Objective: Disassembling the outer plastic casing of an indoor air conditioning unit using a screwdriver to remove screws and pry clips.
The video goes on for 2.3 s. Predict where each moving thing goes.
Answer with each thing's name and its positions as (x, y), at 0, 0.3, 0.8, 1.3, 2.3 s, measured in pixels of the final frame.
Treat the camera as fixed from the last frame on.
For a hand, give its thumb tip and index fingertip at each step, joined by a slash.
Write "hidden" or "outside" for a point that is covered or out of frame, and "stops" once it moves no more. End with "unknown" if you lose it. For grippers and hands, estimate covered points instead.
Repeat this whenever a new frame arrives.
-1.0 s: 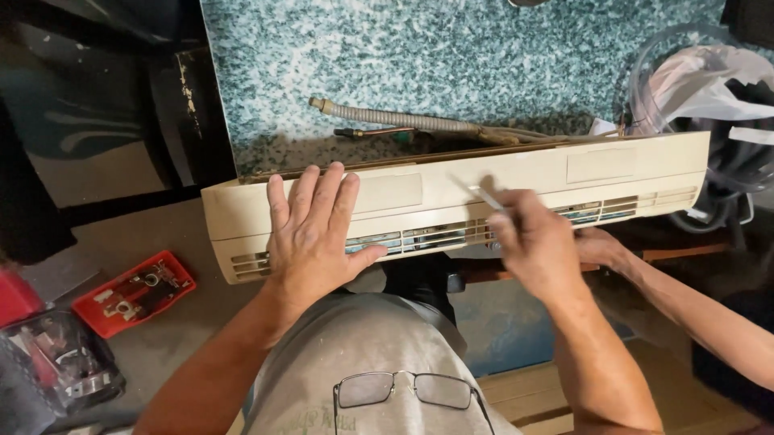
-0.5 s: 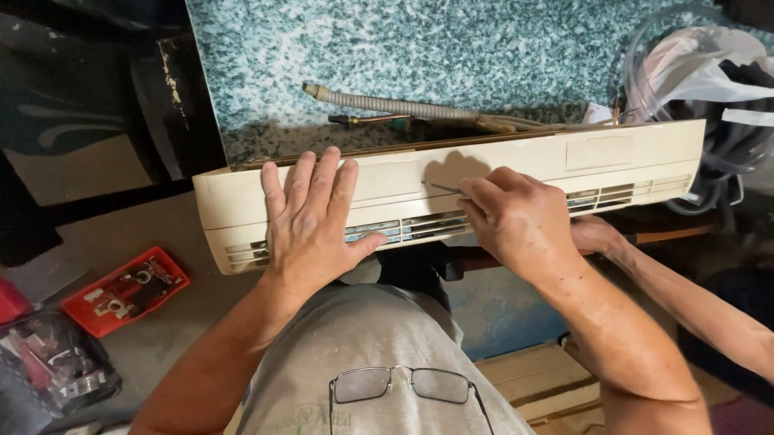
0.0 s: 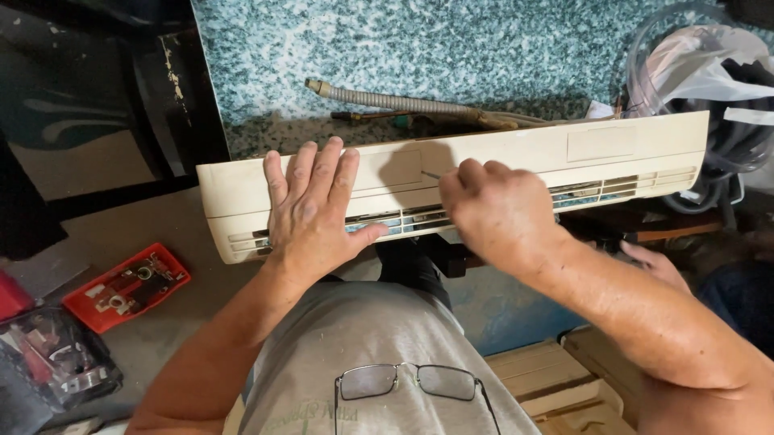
cream indoor air conditioner unit: (453, 184) (458, 183) (458, 192) (445, 197) (454, 194)
thin metal prying tool (tweezers): (438, 178) (454, 174) (455, 194) (438, 185) (429, 177)
left hand: (384, 231)/(352, 154) (384, 227)/(354, 150) (382, 214)/(357, 154) stops
right hand: (477, 201)/(466, 197) (462, 181)/(467, 169) (462, 203)/(460, 194) (447, 190)/(451, 194) (428, 199)/(436, 194)

